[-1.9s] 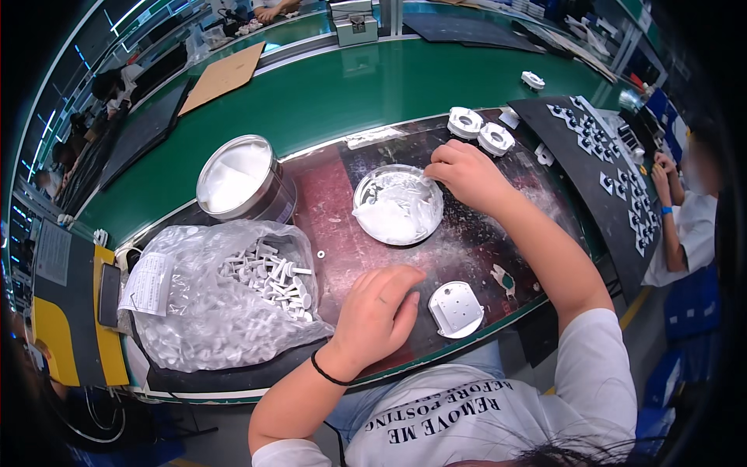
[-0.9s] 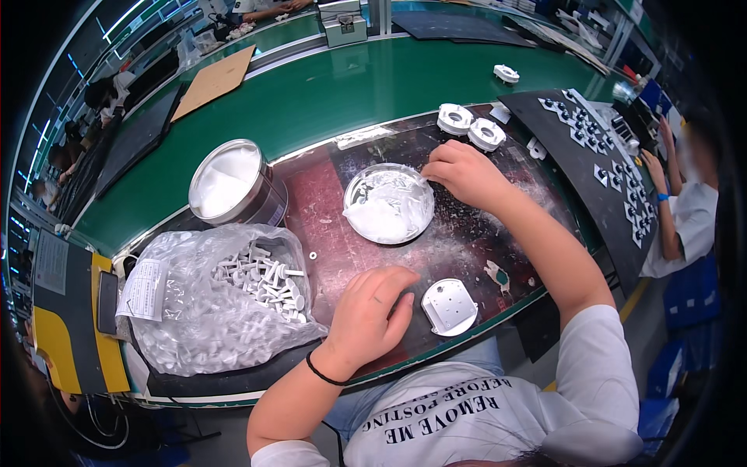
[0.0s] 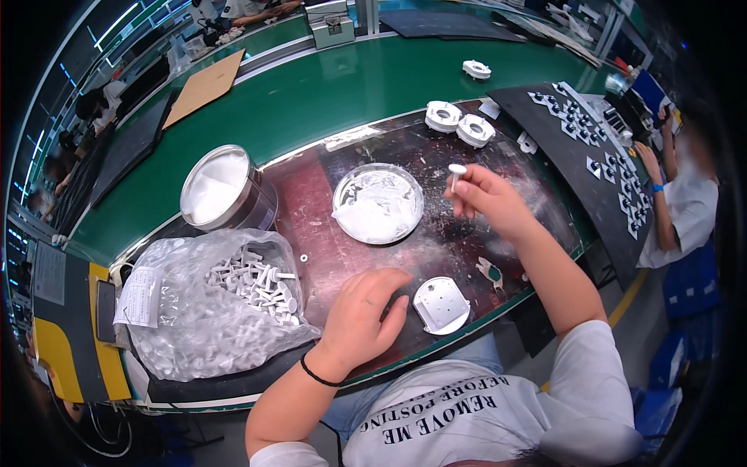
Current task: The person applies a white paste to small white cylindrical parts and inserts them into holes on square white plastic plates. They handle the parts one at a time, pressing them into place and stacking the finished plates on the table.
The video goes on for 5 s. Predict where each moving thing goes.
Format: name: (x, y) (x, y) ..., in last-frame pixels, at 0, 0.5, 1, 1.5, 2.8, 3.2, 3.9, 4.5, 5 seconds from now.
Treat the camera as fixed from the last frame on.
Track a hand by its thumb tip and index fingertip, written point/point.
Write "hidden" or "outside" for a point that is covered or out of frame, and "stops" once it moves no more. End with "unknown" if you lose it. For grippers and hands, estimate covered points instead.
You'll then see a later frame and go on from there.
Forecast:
round white plastic housing: (442, 308) (442, 310) (443, 312) (444, 307) (351, 137) (320, 115) (241, 139) stops
square white plate with holes: (440, 304) (441, 304) (441, 307) (442, 303) (351, 121) (320, 103) (243, 129) stops
white flat-headed pin: (456, 172) (448, 271) (441, 285) (439, 284) (342, 101) (316, 92) (242, 119) stops
round white plastic housing: (476, 69) (476, 69) (476, 69) (476, 69) (476, 69) (476, 69) (395, 140) (415, 289) (418, 284)
left hand: (405, 302)/(406, 276) (442, 339)/(419, 257) (442, 337)/(422, 256) (441, 335)/(422, 254) (405, 303)/(345, 248) (408, 313)/(393, 258) (390, 294)/(392, 257) (285, 276)/(277, 265) (285, 279)/(280, 266)
right hand: (456, 186)/(448, 185) (442, 285)/(435, 274) (444, 290)/(434, 278) (469, 290)/(457, 280) (379, 126)/(373, 133) (341, 99)/(345, 109) (406, 143)/(401, 125) (437, 285)/(423, 254) (548, 210)/(549, 199)

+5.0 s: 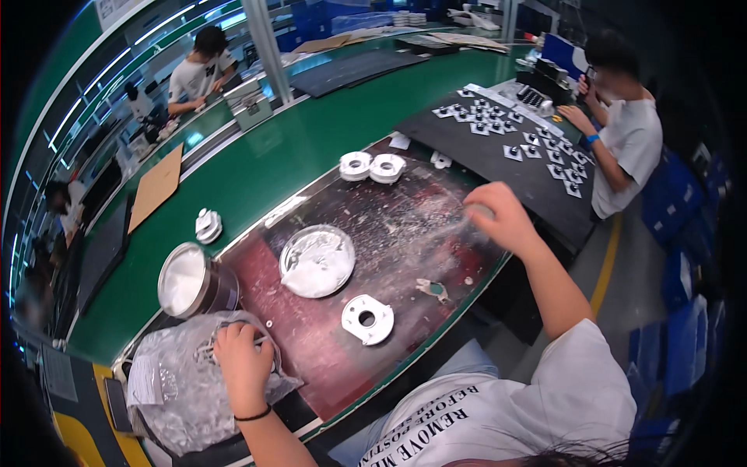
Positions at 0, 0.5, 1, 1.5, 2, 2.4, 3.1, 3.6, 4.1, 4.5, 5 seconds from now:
square white plate with holes: (512, 153) (512, 153) (502, 161) (492, 170) (478, 183) (446, 213) (418, 257) (392, 277) (373, 318) stops
left hand: (263, 344)/(256, 334) (265, 340)/(255, 327) (268, 338)/(256, 326) (269, 337)/(255, 325) (271, 337)/(257, 325) (271, 338)/(257, 326) (279, 325)/(268, 316) (390, 348)/(336, 292) (388, 338)/(341, 288) stops
right hand: (473, 214)/(473, 204) (518, 161)/(523, 157) (502, 177)/(511, 166) (489, 192)/(500, 177) (486, 191)/(491, 185) (465, 213)/(461, 214) (427, 242)/(420, 251) (406, 277)/(404, 273) (386, 311)/(390, 308) stops

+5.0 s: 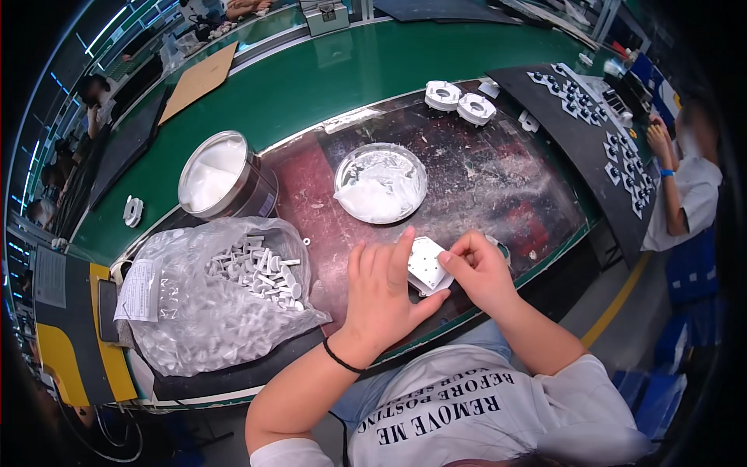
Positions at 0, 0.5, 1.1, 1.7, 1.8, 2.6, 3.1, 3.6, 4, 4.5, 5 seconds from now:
left hand: (439, 294)/(409, 223) (434, 294)/(409, 227) (434, 297)/(410, 224) (430, 300)/(411, 229) (430, 300)/(411, 229) (426, 304)/(407, 229) (423, 301)/(405, 227) (423, 301)/(408, 233) (424, 300)/(413, 236) (423, 303)/(410, 236) (291, 257)/(287, 241)
right hand: (440, 256)/(448, 258) (446, 285)/(431, 270) (445, 286)/(433, 270) (443, 287)/(432, 269) (443, 288)/(432, 270) (452, 297)/(438, 278) (452, 300)/(437, 277) (452, 297)/(446, 264) (449, 297)/(440, 274) (456, 296)/(453, 263) (449, 301)/(449, 262)

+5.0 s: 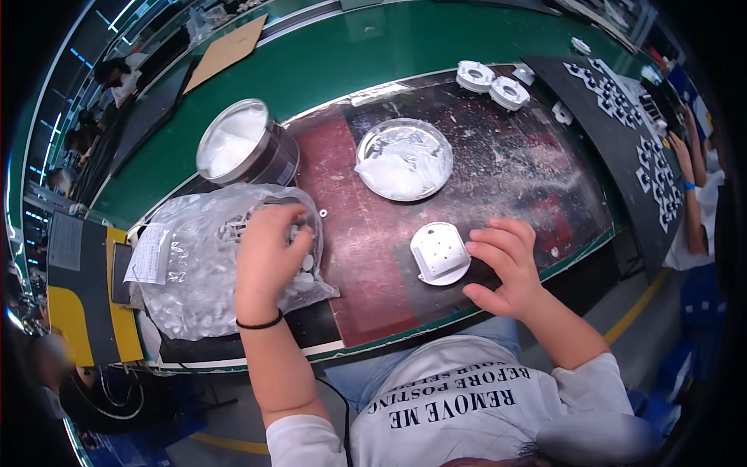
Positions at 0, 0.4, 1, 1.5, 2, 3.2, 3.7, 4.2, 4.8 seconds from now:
white flat-headed pin: hidden (303, 199) (353, 199) (419, 200) (444, 149) (462, 154) (484, 127) (435, 215) (436, 226)
left hand: (306, 228)/(303, 211) (307, 213)/(309, 194) (409, 259)/(416, 206) (408, 243)/(410, 203) (385, 246)/(399, 209) (388, 243)/(397, 209) (376, 240)/(386, 205) (440, 296)/(415, 197) (438, 290)/(416, 195)
right hand: (463, 289)/(467, 248) (475, 281)/(473, 263) (423, 267)/(422, 250) (446, 195)/(442, 182) (463, 165)/(452, 154) (472, 162)/(459, 158) (484, 145)/(470, 148) (437, 230)/(424, 218) (449, 234)/(433, 222)

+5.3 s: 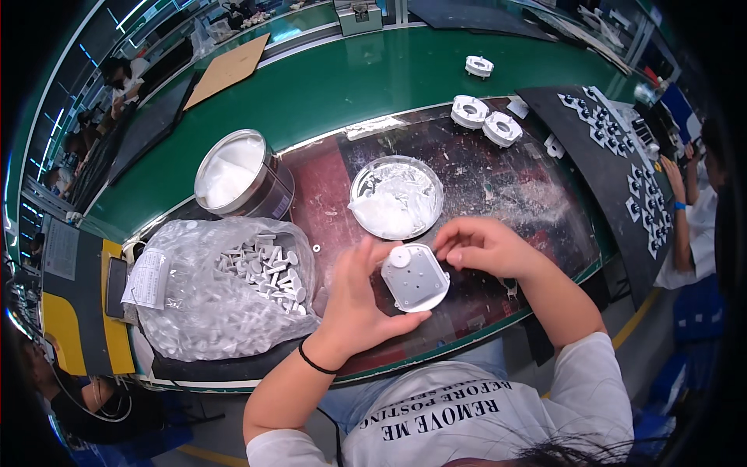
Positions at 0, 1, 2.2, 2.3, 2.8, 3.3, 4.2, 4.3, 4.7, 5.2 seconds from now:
round white plastic housing: (416, 283) (358, 103) (270, 123) stops
square white plate with holes: (414, 277) (357, 90) (266, 114) stops
white flat-headed pin: (400, 257) (355, 80) (266, 103) stops
round white plastic housing: (479, 67) (479, 67) (439, 177) (446, 257) (411, 307) (405, 308) (407, 302) (407, 302) (410, 301) (420, 300)
square white plate with holes: (633, 209) (633, 209) (633, 209) (633, 209) (633, 209) (633, 209) (605, 222) (603, 223) (440, 294) (419, 293)
left hand: (417, 312)/(369, 231) (409, 297)/(401, 252) (404, 296)/(412, 258) (398, 288)/(400, 248) (395, 291)/(395, 245) (403, 343)/(414, 274) (406, 333)/(413, 265) (407, 334)/(412, 263) (407, 335)/(402, 249) (429, 325)/(397, 246)
right hand: (448, 257)/(434, 247) (373, 94)/(375, 103) (468, 170)/(467, 157) (476, 240)/(472, 226) (436, 274)/(424, 266) (611, 233)/(619, 219) (602, 242)/(610, 237) (602, 242)/(608, 238) (456, 286)/(447, 268) (430, 291)/(436, 274)

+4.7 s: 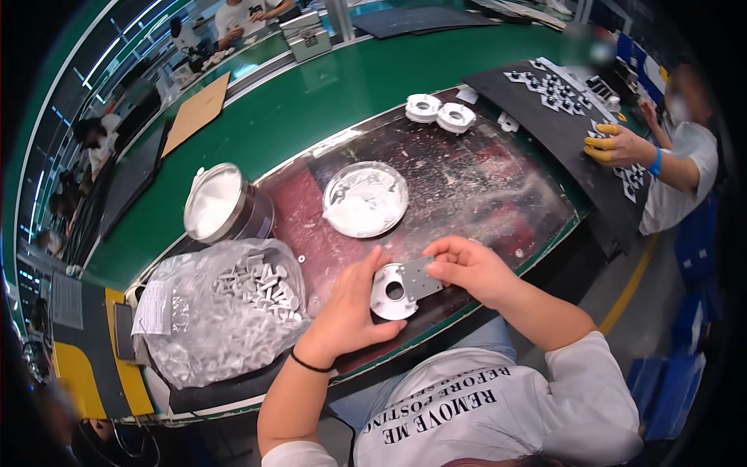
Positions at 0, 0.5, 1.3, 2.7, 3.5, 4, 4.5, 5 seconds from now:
square white plate with holes: (420, 278) (401, 282) (403, 282) (405, 282) (405, 283) (398, 282) (398, 282) hidden
white flat-headed pin: hidden hidden hidden hidden hidden hidden (283, 267) (344, 267)
left hand: (401, 325)/(377, 244) (420, 311)/(371, 242) (422, 312)/(375, 243) (422, 316)/(377, 242) (421, 314)/(375, 243) (353, 293)/(335, 265) (293, 271)/(285, 262) (347, 283)/(336, 270)
right hand: (434, 268)/(424, 255) (412, 278)/(415, 262) (413, 277)/(418, 266) (416, 278)/(420, 263) (412, 274)/(422, 267) (423, 306)/(415, 285) (441, 269)/(433, 256) (361, 284)/(355, 262)

